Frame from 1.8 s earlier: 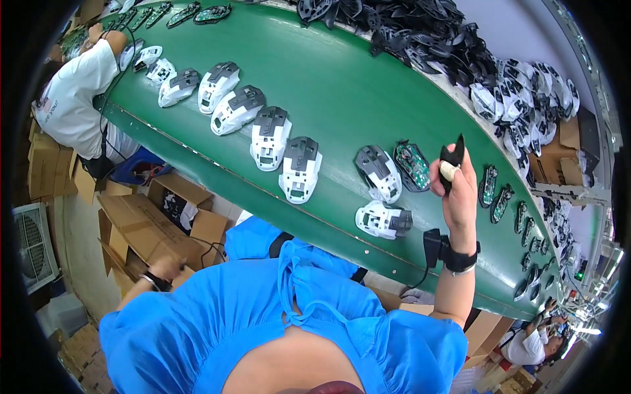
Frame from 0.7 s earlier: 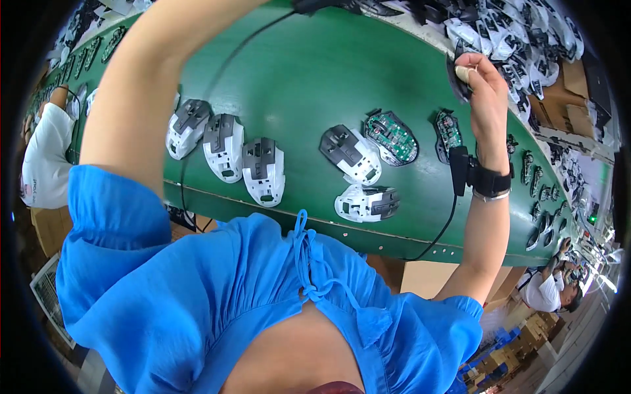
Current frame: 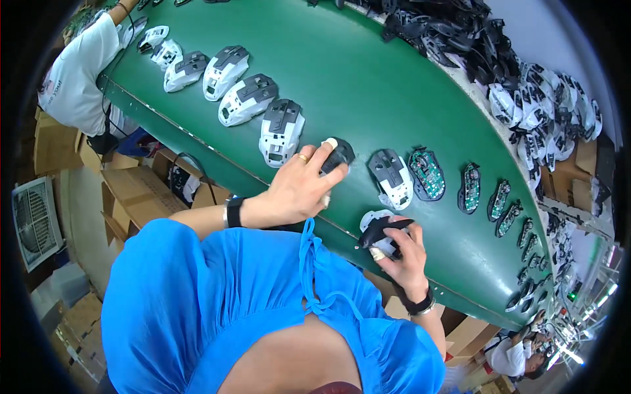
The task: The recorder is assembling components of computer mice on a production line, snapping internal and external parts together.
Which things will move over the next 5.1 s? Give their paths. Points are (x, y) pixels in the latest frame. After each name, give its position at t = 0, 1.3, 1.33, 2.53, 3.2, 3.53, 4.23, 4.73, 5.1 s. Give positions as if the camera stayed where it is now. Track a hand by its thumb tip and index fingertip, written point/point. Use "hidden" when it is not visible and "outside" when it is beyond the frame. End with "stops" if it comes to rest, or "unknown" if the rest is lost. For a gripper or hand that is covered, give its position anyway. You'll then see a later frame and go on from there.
white and black mouse shell: (327, 164) (161, 165) (172, 163) hidden hidden hidden hidden hidden hidden
white and black mouse shell: (281, 132) (164, 171) (174, 169) hidden hidden hidden hidden hidden hidden
white and black mouse shell: (382, 232) (210, 172) (198, 189) hidden hidden hidden hidden hidden hidden
white and black mouse shell: (390, 178) (196, 184) (183, 195) hidden hidden hidden hidden hidden hidden
white and black mouse shell: (247, 99) (247, 99) (247, 99) (247, 99) (247, 99) (247, 99) (247, 99) (333, 107) (400, 70)
black curved side panel: (383, 230) (165, 145) (155, 160) (154, 168) (182, 171) (333, 105) (505, 114) (429, 87) (429, 87)
left hand: (326, 195)/(336, 156) (161, 173)/(152, 159) (165, 171)/(161, 157) (246, 127)/(247, 114) (192, 185)/(195, 176) (290, 132)/(303, 85) (315, 40)/(285, 37) (338, 127)/(327, 84) (396, 43)/(400, 62)
right hand: (381, 250)/(390, 229) (190, 210)/(190, 145) (178, 218)/(175, 158) (165, 187)/(155, 167) (203, 157)/(186, 142) (368, 115)/(361, 87) (505, 136)/(507, 125) (433, 94)/(431, 94) (427, 96)/(435, 96)

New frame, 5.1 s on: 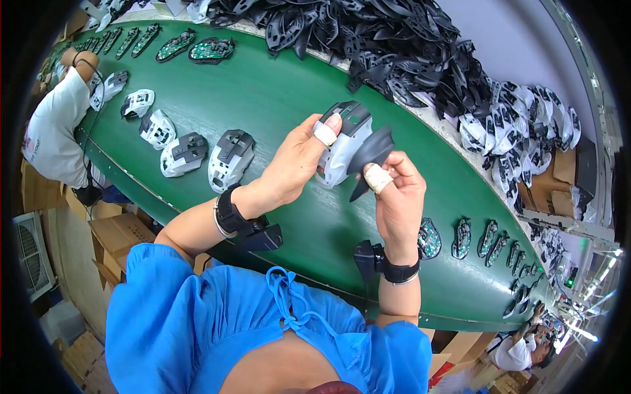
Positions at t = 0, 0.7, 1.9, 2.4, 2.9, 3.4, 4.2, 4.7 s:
white and black mouse shell: (341, 141) (353, 125) (351, 240) (311, 168) (305, 185) (315, 175) (322, 188) (345, 214)
black curved side panel: (372, 156) (375, 139) (353, 264) hidden hidden hidden hidden hidden
black curved side panel: hidden hidden hidden hidden (403, 132) (383, 147) (331, 201) (349, 229)
left hand: (334, 115)/(344, 125) (357, 176)/(349, 112) (333, 278)/(356, 218) (319, 157)/(333, 150) (319, 189)/(328, 169) (309, 144)/(324, 151) (336, 209)/(335, 154) (338, 243)/(342, 177)
right hand: (370, 166)/(378, 165) (363, 155)/(370, 147) (337, 273)/(355, 202) (396, 114)/(405, 91) (417, 148)/(410, 129) (389, 153)/(395, 141) (329, 229)/(365, 164) (370, 211)/(364, 176)

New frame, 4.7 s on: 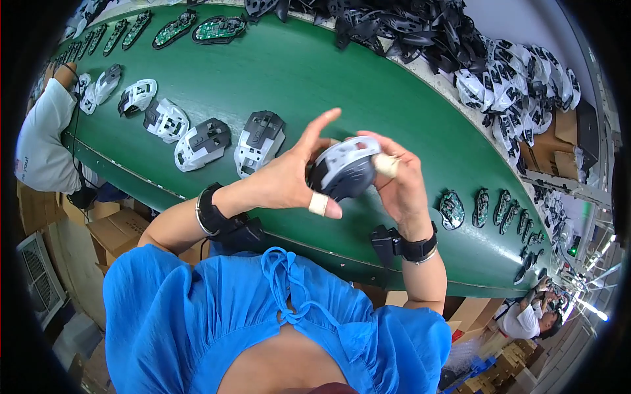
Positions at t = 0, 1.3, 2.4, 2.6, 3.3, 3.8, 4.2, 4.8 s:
white and black mouse shell: (344, 165) (454, 181) stops
white and black mouse shell: (259, 144) (275, 136) (303, 109) (314, 95) (326, 238) (304, 125) (288, 141) (282, 122)
black curved side panel: (349, 180) (445, 183) stops
black curved side panel: hidden hidden (330, 116) (348, 107) (342, 261) (306, 150) hidden hidden
left hand: (341, 198)/(340, 135) (291, 149)/(266, 103) (308, 95)/(305, 83) (329, 127)/(315, 86) (317, 276)/(338, 208) (297, 113)/(333, 115) (289, 160)/(312, 121) (265, 86)/(313, 99)
right hand: (370, 165)/(362, 133) (444, 71)/(446, 54) (330, 138)/(341, 129) (341, 132)/(346, 113) (323, 284)/(330, 195) (308, 176)/(308, 114) (405, 21)/(404, 13) (315, 130)/(340, 107)

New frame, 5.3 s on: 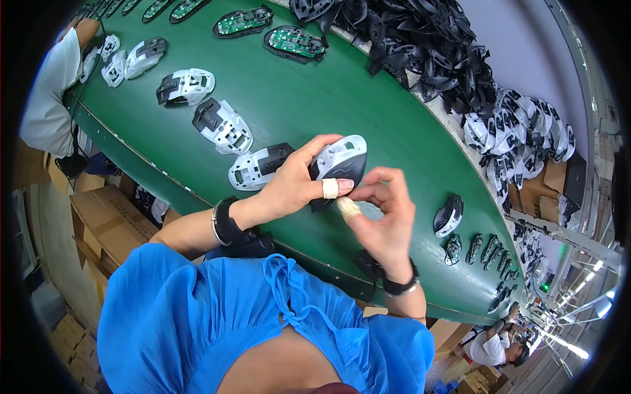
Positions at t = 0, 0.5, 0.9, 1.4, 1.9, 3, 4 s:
white and black mouse shell: (337, 167) (341, 184) (339, 223) (433, 188) hidden (443, 208) (443, 208)
white and black mouse shell: (259, 166) (259, 166) (259, 166) (259, 166) (287, 181) (338, 176) (365, 245)
black curved side panel: (345, 174) (343, 198) (338, 238) (426, 188) hidden (435, 208) (435, 208)
black curved side panel: hidden hidden hidden hidden hidden (357, 177) (349, 262)
left hand: (346, 183)/(343, 139) (342, 216)/(348, 162) (321, 244)/(332, 205) (301, 196)/(312, 137) (281, 202)/(284, 162) (334, 151)/(336, 146) (312, 273)/(351, 215)
right hand: (343, 202)/(365, 179) (362, 200)/(362, 162) (340, 243)/(350, 205) (430, 194)/(450, 198) (442, 86)/(445, 95) (365, 185)/(389, 167) (358, 273)/(373, 198)

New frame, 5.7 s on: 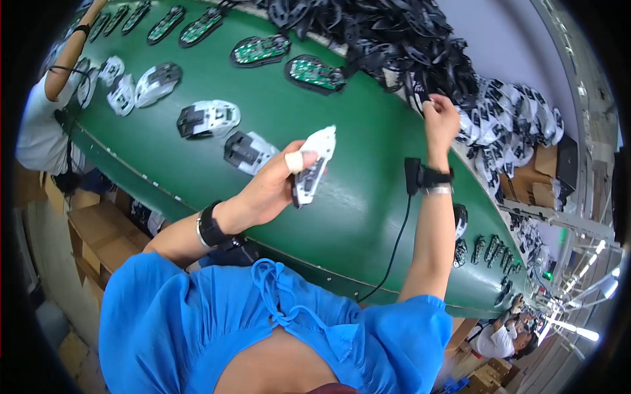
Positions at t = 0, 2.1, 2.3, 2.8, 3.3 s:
white and black mouse shell: (313, 165) (334, 177) (339, 177) (338, 169) (341, 207)
black curved side panel: (419, 91) (347, 188) (358, 187) (348, 176) (343, 229)
left hand: (310, 155)/(324, 149) (341, 194)/(333, 156) (332, 165)/(335, 152) (350, 184)/(336, 156) (344, 241)/(347, 183)
right hand: (429, 106)/(429, 99) (347, 211)/(361, 195) (356, 200)/(369, 209) (341, 198)/(354, 207) (360, 225)/(363, 183)

